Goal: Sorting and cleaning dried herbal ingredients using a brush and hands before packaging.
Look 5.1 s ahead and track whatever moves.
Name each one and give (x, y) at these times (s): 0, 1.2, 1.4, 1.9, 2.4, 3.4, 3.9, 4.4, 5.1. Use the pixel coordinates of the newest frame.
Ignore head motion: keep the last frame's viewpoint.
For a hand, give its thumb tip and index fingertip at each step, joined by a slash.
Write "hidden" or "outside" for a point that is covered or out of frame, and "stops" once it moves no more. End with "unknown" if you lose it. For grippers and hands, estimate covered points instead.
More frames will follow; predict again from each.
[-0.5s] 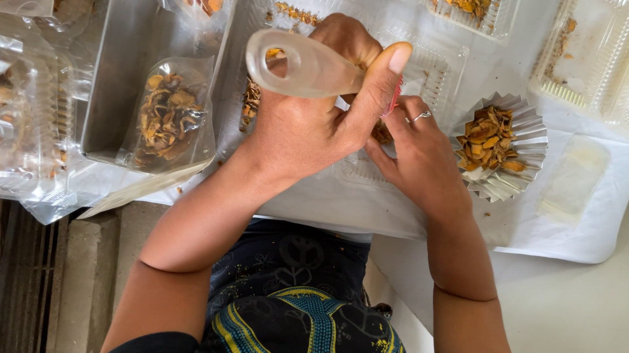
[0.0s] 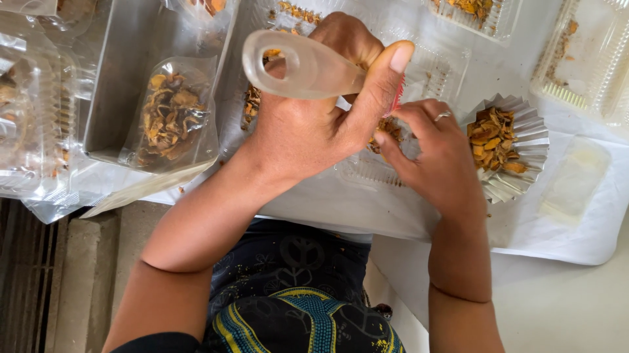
clear-handled brush with red bristles: (329, 74) (335, 100) (343, 99) (378, 123) (392, 131) (353, 73) (339, 66) (341, 65) (331, 67)
small dried orange herb slice: hidden (407, 114) (416, 112) (428, 100) hidden hidden hidden hidden hidden
left hand: (404, 58)/(368, 95) (414, 83)/(377, 112) (419, 88)/(364, 121) (437, 121)/(391, 131) (440, 156)/(413, 142) (409, 72)/(379, 77) (402, 57)/(372, 68) (402, 58)/(370, 70) (405, 66)/(371, 93)
right hand: (381, 136)/(389, 111) (409, 123)/(407, 115) (419, 120)/(420, 109) (428, 118)/(437, 104) (516, 120)/(520, 107) (416, 125)/(403, 105) (374, 140)/(375, 113) (379, 138)/(383, 122) (404, 111)/(409, 109)

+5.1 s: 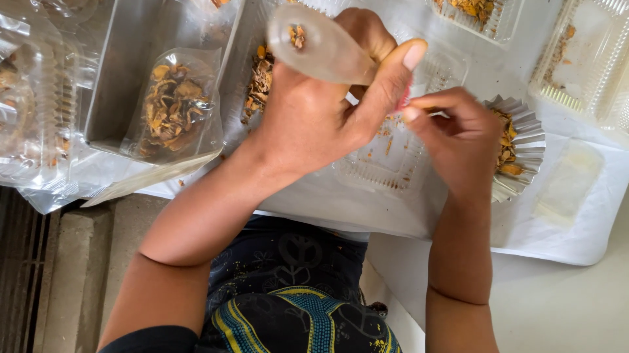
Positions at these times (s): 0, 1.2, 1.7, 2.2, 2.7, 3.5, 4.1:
clear-handled brush with red bristles: (339, 57) (377, 82) (335, 78) (329, 74) (323, 84) (338, 92) (306, 100)
left hand: (414, 57)/(378, 85) (438, 99)/(404, 108) (407, 62)/(374, 94) (406, 57)/(388, 95) (410, 60)/(360, 105) (410, 64)/(371, 102) (395, 51)/(372, 72)
right hand: (406, 108)/(411, 106) (467, 116)/(460, 109) (392, 131)/(390, 118) (384, 141)/(376, 119) (416, 110)/(417, 110) (524, 123)/(522, 116) (447, 126)/(467, 107)

